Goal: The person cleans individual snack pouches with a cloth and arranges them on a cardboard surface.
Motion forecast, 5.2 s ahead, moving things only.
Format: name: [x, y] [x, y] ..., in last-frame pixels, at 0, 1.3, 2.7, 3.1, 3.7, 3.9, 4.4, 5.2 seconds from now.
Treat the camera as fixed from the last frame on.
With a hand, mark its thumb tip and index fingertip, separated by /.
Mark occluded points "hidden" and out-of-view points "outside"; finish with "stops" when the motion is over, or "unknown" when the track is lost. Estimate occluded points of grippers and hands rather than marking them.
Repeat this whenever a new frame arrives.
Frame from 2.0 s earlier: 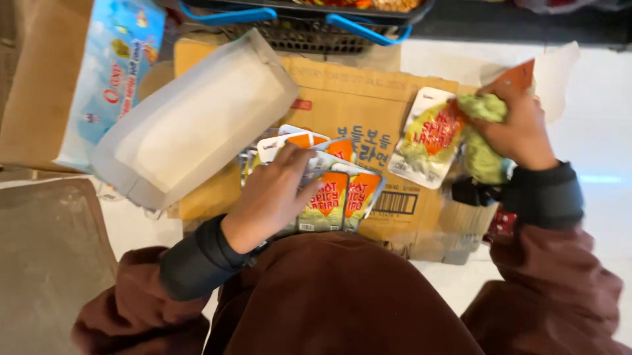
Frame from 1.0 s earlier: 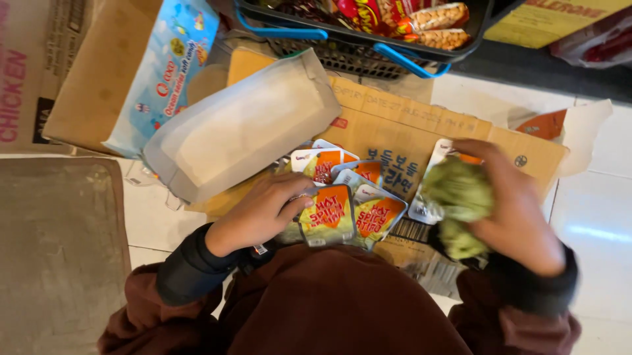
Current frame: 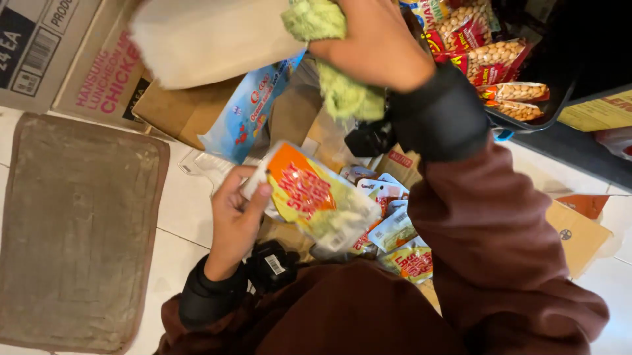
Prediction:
green cloth: [334, 57] [455, 150] [553, 170] [396, 190] [411, 192] [414, 172] [628, 222] [481, 289]
brown Pepero display box: [222, 35] [257, 27] stops
Hot Spicy Latiao pouch: [506, 299] [506, 299] [506, 299] [506, 299] [506, 299] [506, 299] [506, 299] [472, 288]
Hot Spicy Latiao pouch: [312, 197] [458, 142] [436, 154] [421, 137] [433, 126] [420, 140] [471, 171] [535, 210]
left hand: [272, 187]/[273, 180] [398, 145]/[434, 136] [421, 159]/[434, 132] [391, 126]/[448, 130] [394, 119]/[454, 110] [377, 139]/[433, 132] [475, 185]/[485, 155] [485, 227]/[576, 206]
right hand: [317, 49]/[323, 5] [477, 175]/[462, 145] [542, 176]/[578, 156] [397, 205]/[393, 195] [411, 209]/[403, 192] [414, 192]/[409, 181] [622, 210]/outside [473, 291]/[502, 272]

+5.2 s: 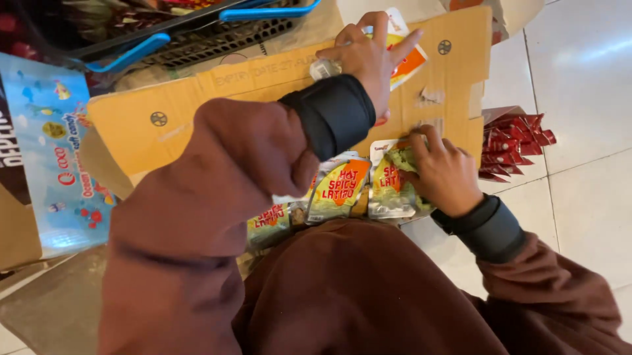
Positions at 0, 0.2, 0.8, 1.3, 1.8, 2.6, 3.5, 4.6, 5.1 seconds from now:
green cloth: [407, 170] [411, 168] [482, 129] [445, 72] [434, 59] [430, 80] [408, 147] [314, 199] [206, 205]
Hot Spicy Latiao pouch: [391, 180] [395, 183] [431, 130] [378, 92] [377, 85] [382, 127] [361, 174] stops
Hot Spicy Latiao pouch: [393, 57] [393, 56] [390, 70] [373, 46] [358, 60] [313, 104] stops
Hot Spicy Latiao pouch: [339, 189] [339, 189] [339, 189] [339, 189] [339, 189] [339, 189] [339, 189] [316, 194] [241, 145]
left hand: [371, 111]/[422, 18] [376, 110]/[409, 29] [369, 63]/[395, 18] [354, 48]/[380, 8] [350, 71]/[347, 50] [336, 160]/[313, 134] [259, 203]/[245, 171] [294, 202]/[297, 179] [233, 207]/[222, 157]
right hand: [405, 175]/[411, 140] [417, 170]/[419, 143] [464, 119]/[478, 93] [414, 60]/[431, 32] [405, 49]/[432, 16] [400, 80]/[418, 27] [381, 136]/[380, 86] [310, 189]/[290, 161] [234, 213]/[206, 192]

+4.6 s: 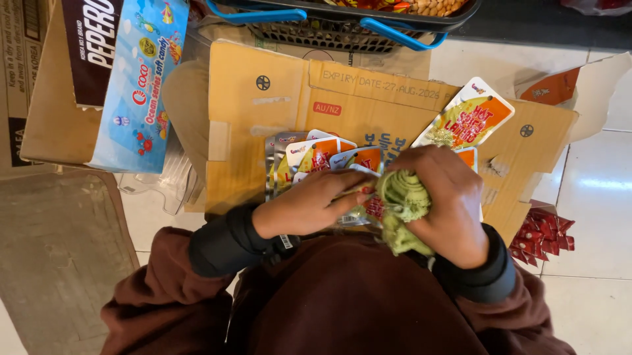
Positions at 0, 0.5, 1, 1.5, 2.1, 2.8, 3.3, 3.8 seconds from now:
green cloth: [403, 207] [314, 172] [336, 150] [364, 159] [349, 183] [376, 168] [380, 175] [372, 187]
Hot Spicy Latiao pouch: [363, 202] [326, 130] [341, 158] [366, 158] [347, 135] [343, 161] [372, 165] [375, 145]
left hand: [363, 202]/[367, 182] [321, 185]/[319, 134] [291, 150]/[343, 134] [316, 169]/[365, 135] [302, 142]/[333, 112] [341, 149]/[315, 96] [331, 159]/[385, 159] [335, 148]/[390, 158]
right hand: [397, 196]/[398, 164] [327, 191]/[330, 161] [355, 173]/[350, 135] [367, 198]/[366, 154] [355, 196]/[346, 173] [366, 184]/[395, 150] [358, 184]/[387, 166] [359, 196]/[376, 182]

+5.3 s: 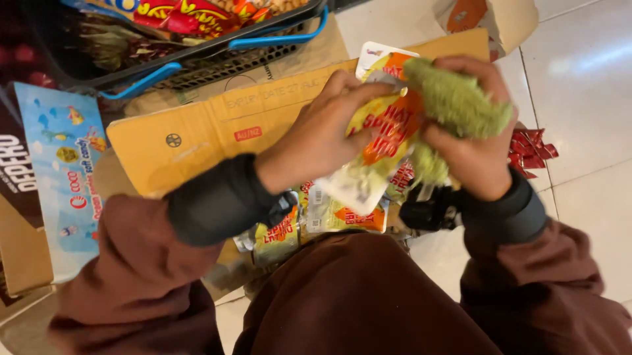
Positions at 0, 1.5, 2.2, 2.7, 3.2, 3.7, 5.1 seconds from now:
green cloth: [449, 108] [412, 175] [392, 189] [460, 139] [434, 97] [435, 102] [437, 118]
Hot Spicy Latiao pouch: [400, 180] [398, 170] [375, 192] [423, 134] [411, 94] [409, 92] [412, 110]
Hot Spicy Latiao pouch: [377, 143] [391, 86] [375, 92] [375, 95] [341, 113] stops
Hot Spicy Latiao pouch: [276, 230] [276, 230] [276, 230] [276, 230] [276, 230] [276, 230] [278, 215]
left hand: [370, 133]/[387, 82] [381, 106]/[395, 85] [383, 105]/[387, 90] [381, 105]/[387, 96] [349, 160]/[348, 127] [240, 200]/[214, 174] [265, 221]/[253, 209]
right hand: [429, 121]/[449, 70] [401, 182]/[415, 146] [387, 194]/[392, 158] [441, 131]/[466, 106] [420, 88]/[424, 50] [420, 97]/[428, 58] [423, 106]/[436, 71]

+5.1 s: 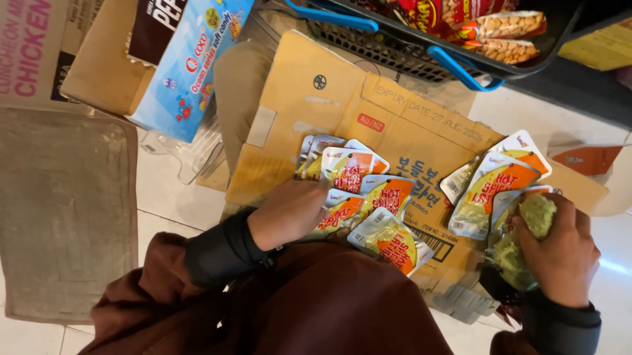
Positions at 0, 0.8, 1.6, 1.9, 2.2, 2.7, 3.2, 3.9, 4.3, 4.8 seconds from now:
green cloth: [521, 237] [393, 212] [366, 236] [379, 183] [342, 214] [342, 212] [433, 170] [350, 206] [385, 160] [392, 157]
Hot Spicy Latiao pouch: [506, 215] [522, 229] stops
Hot Spicy Latiao pouch: [332, 214] [393, 166] [365, 159] [375, 175] [350, 149] [342, 158] [365, 189] [353, 146] [376, 169] [381, 172]
left hand: [324, 212]/[319, 194] [371, 167]/[391, 153] [333, 160]/[354, 125] [351, 194]/[383, 159] [305, 160]/[345, 145] [299, 164]/[349, 140] [373, 197]/[374, 141] [313, 145]/[381, 116] [340, 162]/[387, 158] [343, 160]/[385, 153]
right hand: [516, 219]/[551, 203] [398, 230]/[402, 204] [371, 237]/[366, 216] [362, 206]/[376, 173] [357, 229]/[340, 202] [365, 223]/[345, 197] [415, 187]/[442, 147] [359, 216]/[354, 194] [383, 181]/[391, 152] [404, 187]/[395, 149]

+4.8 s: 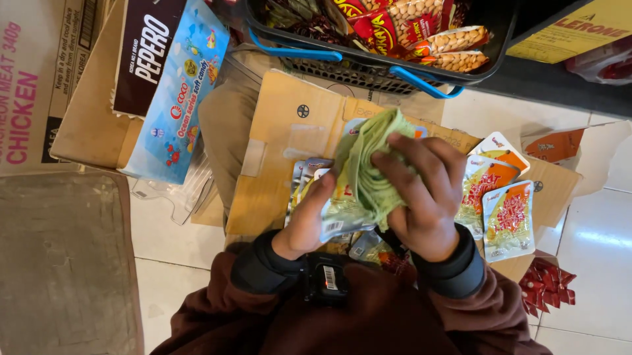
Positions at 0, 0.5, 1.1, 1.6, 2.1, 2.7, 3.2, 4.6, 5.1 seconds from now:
green cloth: [373, 166] [354, 196] [375, 177] [396, 164] [359, 199] [532, 217] [521, 216] [522, 220] [443, 222]
Hot Spicy Latiao pouch: [365, 179] [341, 153] [347, 161] [360, 178] [372, 128] [536, 166] [511, 181] [504, 182] [504, 182]
left hand: [328, 173]/[367, 161] [296, 156]/[347, 143] [308, 155]/[346, 144] [333, 172]/[367, 169] [316, 141]/[356, 123] [515, 198]/[538, 127] [475, 174]/[495, 155] [457, 197]/[459, 173] [369, 187]/[371, 161]
right hand: [388, 192]/[374, 159] [378, 211]/[353, 184] [402, 197]/[373, 165] [414, 188]/[396, 152] [382, 217]/[363, 191] [486, 210]/[542, 175] [504, 201]/[529, 191] [506, 212]/[533, 197] [420, 217]/[439, 186]

